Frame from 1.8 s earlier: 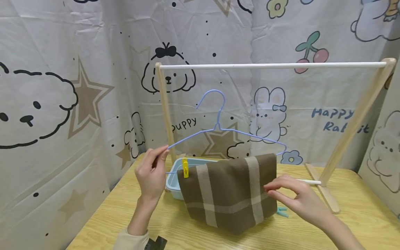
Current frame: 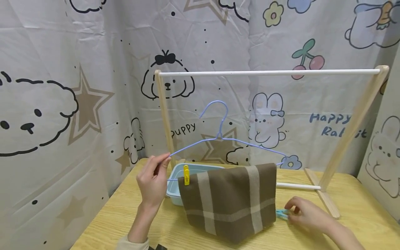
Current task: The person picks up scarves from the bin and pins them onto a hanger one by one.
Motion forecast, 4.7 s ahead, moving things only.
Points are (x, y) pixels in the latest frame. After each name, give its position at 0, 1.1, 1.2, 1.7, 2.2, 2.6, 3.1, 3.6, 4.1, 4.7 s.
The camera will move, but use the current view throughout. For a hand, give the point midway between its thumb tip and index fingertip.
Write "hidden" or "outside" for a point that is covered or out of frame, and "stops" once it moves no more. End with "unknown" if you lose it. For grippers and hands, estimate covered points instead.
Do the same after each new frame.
blue wire hanger: (219, 138) (221, 137) (221, 137) (223, 139) (220, 136) (224, 136) (224, 136) (227, 138) (227, 136) (234, 140)
brown plaid scarf: (230, 201) (230, 203) (230, 203) (231, 203) (233, 203) (237, 202) (235, 202) (238, 202) (243, 207) (247, 210)
yellow clothespin: (186, 175) (187, 175) (187, 175) (188, 176) (189, 176) (191, 175) (191, 175) (192, 175) (192, 177) (195, 178)
teal clothespin: (283, 214) (286, 170) (285, 168) (275, 164) (273, 164) (272, 165) (268, 171) (270, 166) (276, 173) (282, 179)
left hand: (171, 156) (172, 156) (172, 156) (173, 157) (171, 156) (173, 157) (172, 156) (175, 157) (175, 156) (161, 154)
right hand: (283, 211) (291, 170) (291, 167) (279, 162) (277, 161) (275, 161) (267, 165) (276, 149) (281, 151) (290, 159)

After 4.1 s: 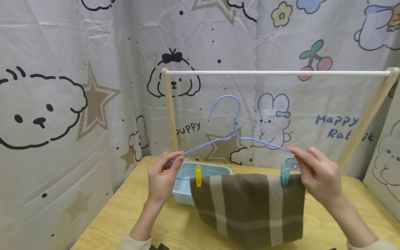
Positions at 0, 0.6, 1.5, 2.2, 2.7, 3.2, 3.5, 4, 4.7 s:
blue wire hanger: (234, 136) (242, 141) (248, 142) (256, 136) (270, 124) (291, 109) (300, 105) (312, 98) (311, 104)
brown plaid scarf: (250, 208) (254, 211) (258, 212) (261, 211) (269, 203) (288, 193) (300, 186) (309, 179) (313, 182)
yellow clothespin: (199, 176) (202, 178) (206, 177) (210, 171) (219, 159) (239, 141) (251, 135) (266, 126) (270, 130)
teal clothespin: (285, 174) (291, 181) (297, 184) (302, 184) (314, 176) (336, 167) (345, 162) (352, 154) (351, 158)
left hand: (182, 155) (166, 152) (177, 151) stops
right hand: (289, 153) (298, 161) (304, 164) (313, 162) (328, 155) (355, 143) (364, 139) (369, 133) (366, 137)

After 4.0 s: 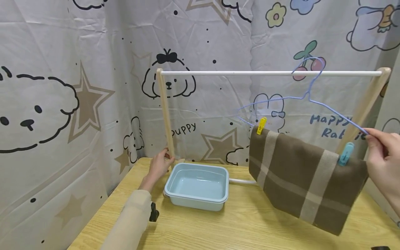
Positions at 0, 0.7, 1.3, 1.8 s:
yellow clothespin: (261, 126) (266, 130) (269, 127) (272, 128)

